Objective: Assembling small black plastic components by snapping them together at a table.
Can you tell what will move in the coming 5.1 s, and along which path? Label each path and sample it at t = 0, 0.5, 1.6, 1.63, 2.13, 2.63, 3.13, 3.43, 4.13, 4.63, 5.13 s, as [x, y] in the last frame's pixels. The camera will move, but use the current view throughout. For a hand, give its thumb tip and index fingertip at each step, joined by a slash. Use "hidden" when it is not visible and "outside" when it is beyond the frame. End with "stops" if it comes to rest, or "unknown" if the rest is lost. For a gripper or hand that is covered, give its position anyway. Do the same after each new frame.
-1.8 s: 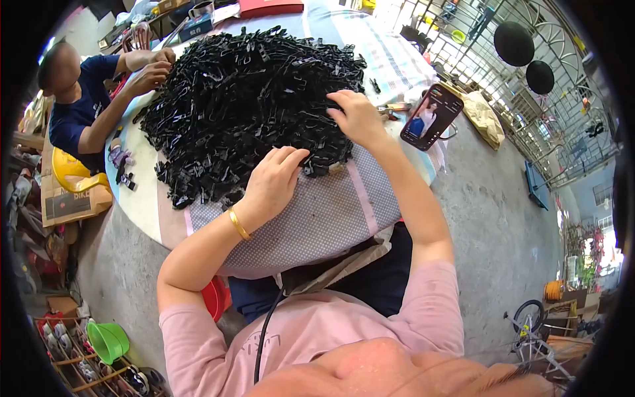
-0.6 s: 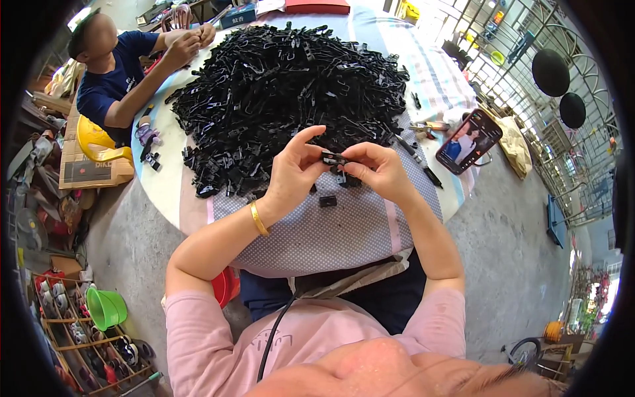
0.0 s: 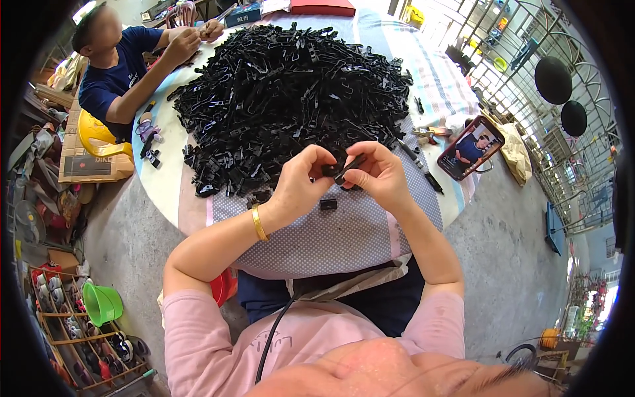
black forked plastic clip: [347, 168] [345, 165] [341, 164] [341, 164] [346, 166] [352, 243] [349, 248] stops
black forked plastic clip: hidden hidden hidden hidden hidden hidden hidden hidden [350, 147] [341, 151] [336, 150]
left hand: [330, 178]/[330, 162] [326, 166]/[337, 146] [330, 172]/[334, 148] [330, 172]/[334, 147] [335, 177]/[340, 152] [349, 249]/[360, 227] [329, 182]/[330, 167] [339, 186]/[352, 174] [315, 143]/[319, 141] [320, 152]/[323, 139] [317, 148]/[324, 140]
right hand: [343, 175]/[345, 154] [342, 169]/[344, 157] [342, 172]/[341, 154] [342, 174]/[341, 154] [359, 163]/[354, 144] [374, 167]/[372, 156] [374, 122]/[373, 115] [355, 113]/[364, 101] [355, 134]/[350, 139] [341, 150]/[337, 147] [339, 153]/[337, 145]

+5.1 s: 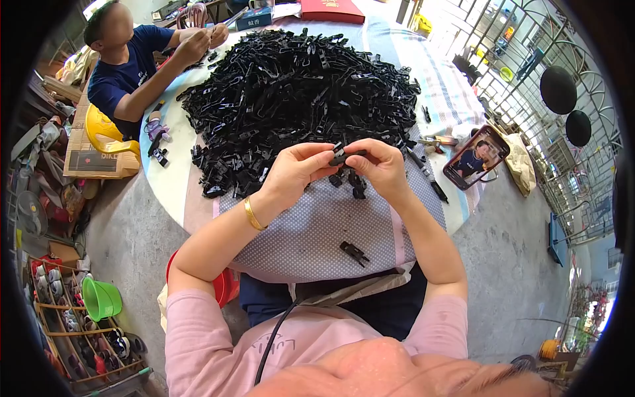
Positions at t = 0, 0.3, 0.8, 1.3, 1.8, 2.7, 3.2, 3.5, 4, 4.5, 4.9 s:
black forked plastic clip: [344, 156] [347, 154] [347, 161] [358, 180] [349, 233] stops
black forked plastic clip: hidden hidden hidden hidden hidden [325, 168] [347, 146] [332, 162] [342, 156] [345, 158] [336, 217]
left hand: [325, 153]/[332, 146] [330, 158]/[336, 150] [335, 171]/[337, 156] [338, 179]/[344, 177] [333, 191]/[342, 175] [324, 152]/[330, 136] [324, 150]/[327, 144] [320, 149]/[329, 152] [328, 160]/[332, 149] [331, 169]/[336, 154] [347, 228]/[348, 218]
right hand: [347, 159]/[345, 151] [344, 162]/[347, 153] [344, 171]/[345, 150] [362, 141]/[361, 135] [350, 117]/[349, 101] [329, 174]/[335, 162] [347, 153]/[352, 143] [340, 169]/[336, 156] [339, 166]/[339, 139] [345, 169]/[340, 149] [381, 123]/[377, 111]

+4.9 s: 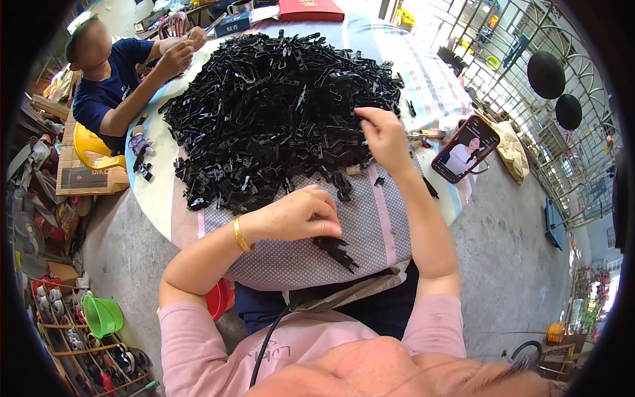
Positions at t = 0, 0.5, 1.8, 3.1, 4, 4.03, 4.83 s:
black forked plastic clip: [321, 221] [329, 237] stops
black forked plastic clip: hidden [358, 121] [317, 160] [334, 166] [335, 223] stops
black forked plastic clip: hidden hidden hidden hidden [345, 140] [345, 140] [315, 165]
left hand: [333, 232]/[334, 221] [328, 194]/[331, 186] [310, 168]/[310, 151] [317, 175]/[324, 157] [324, 192]/[320, 178] [324, 190]/[319, 176] [302, 153]/[314, 153]
right hand: [363, 121]/[358, 109] [351, 122]/[358, 118] [313, 168]/[310, 153] [354, 140]/[334, 131] [344, 139]/[346, 132] [343, 140]/[345, 132] [321, 170]/[312, 152]

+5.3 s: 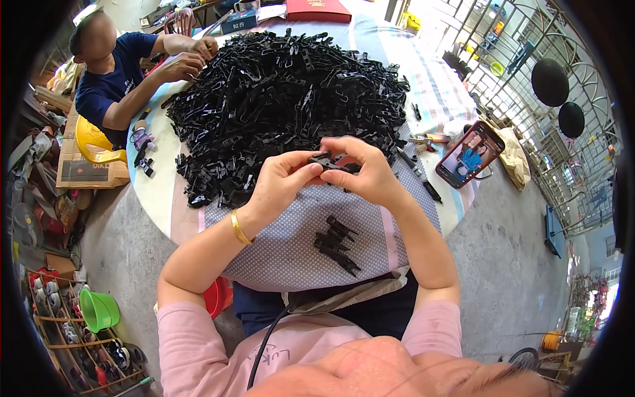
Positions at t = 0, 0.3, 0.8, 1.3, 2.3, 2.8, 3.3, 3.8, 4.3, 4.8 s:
black forked plastic clip: [329, 162] [334, 165] [350, 230] [351, 233] [351, 233] [351, 233] [351, 233] hidden hidden hidden
black forked plastic clip: hidden hidden hidden [361, 129] [323, 158] [327, 152] [344, 172] [349, 223] stops
left hand: [314, 166]/[321, 156] [319, 174]/[327, 157] [345, 241]/[347, 224] [320, 176]/[324, 171] [308, 156]/[320, 143] [312, 151]/[314, 129] [326, 173]/[334, 156] [336, 195]/[351, 182] [327, 183]/[328, 175] [325, 177]/[337, 170]
right hand: [324, 172]/[329, 136] [327, 180]/[326, 155] [363, 131]/[364, 120] [355, 131]/[360, 126] [328, 164]/[325, 153] [328, 163]/[331, 137] [365, 136]/[349, 135] [356, 169]/[357, 157] [363, 167]/[367, 164] [348, 88]/[343, 58]

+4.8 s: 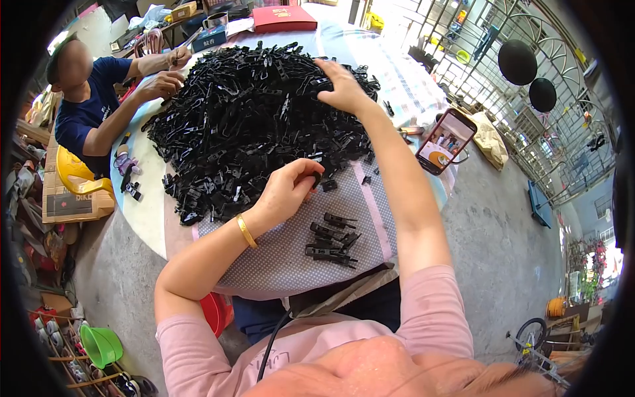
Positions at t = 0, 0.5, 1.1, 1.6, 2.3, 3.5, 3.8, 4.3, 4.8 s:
black forked plastic clip: hidden hidden [322, 146] [305, 163] [316, 160] [362, 224] stops
black forked plastic clip: hidden hidden hidden hidden hidden [338, 139] [316, 159] [305, 160] [312, 156]
small black plastic cap: [316, 180] [302, 158] [306, 152] [297, 161] [310, 158] hidden hidden hidden hidden
left hand: [309, 180]/[319, 171] [294, 157]/[302, 146] [299, 158]/[300, 139] [298, 167]/[298, 152] [303, 169]/[305, 144] [316, 179]/[312, 164] [310, 173]/[302, 145] [304, 172]/[299, 150] [300, 163]/[299, 136]
right hand: [319, 93]/[313, 64] [307, 138]/[303, 127] [323, 151]/[312, 136] [307, 166]/[302, 159] [314, 173]/[315, 153] [335, 136]/[332, 120] [322, 155]/[320, 145] [309, 165]/[306, 157] [311, 167]/[310, 146]

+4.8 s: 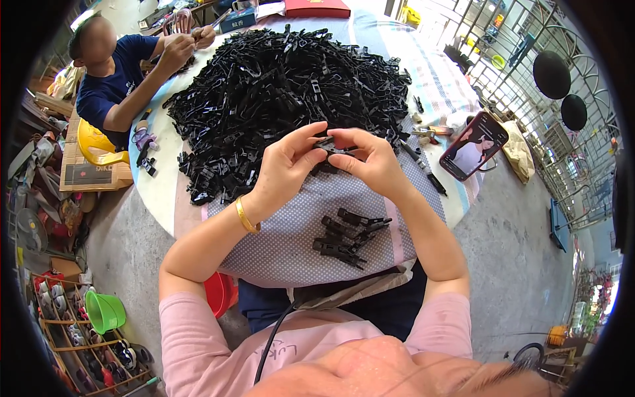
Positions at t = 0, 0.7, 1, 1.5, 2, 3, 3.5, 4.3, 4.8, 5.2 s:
black forked plastic clip: [332, 147] [344, 213] [341, 214] [341, 214] [341, 214] [341, 214] hidden hidden hidden hidden
black forked plastic clip: hidden hidden hidden [357, 144] [326, 154] [336, 152] [350, 211] stops
black forked plastic clip: hidden hidden hidden hidden hidden hidden hidden [352, 145] [325, 154] [331, 150]
left hand: [319, 153]/[320, 125] [347, 220]/[348, 210] [316, 172]/[312, 163] [307, 146]/[304, 147] [312, 147]/[320, 139] [325, 162]/[327, 134] [335, 194]/[333, 188] [319, 153]/[317, 152] [318, 161]/[322, 142] [318, 156]/[321, 132]
right hand: [330, 159]/[331, 136] [354, 126]/[356, 115] [345, 139]/[347, 134] [357, 130]/[350, 133] [332, 158]/[323, 146] [337, 161]/[336, 141] [360, 132]/[357, 123] [352, 136]/[349, 125] [326, 161]/[327, 150] [329, 159]/[334, 140]

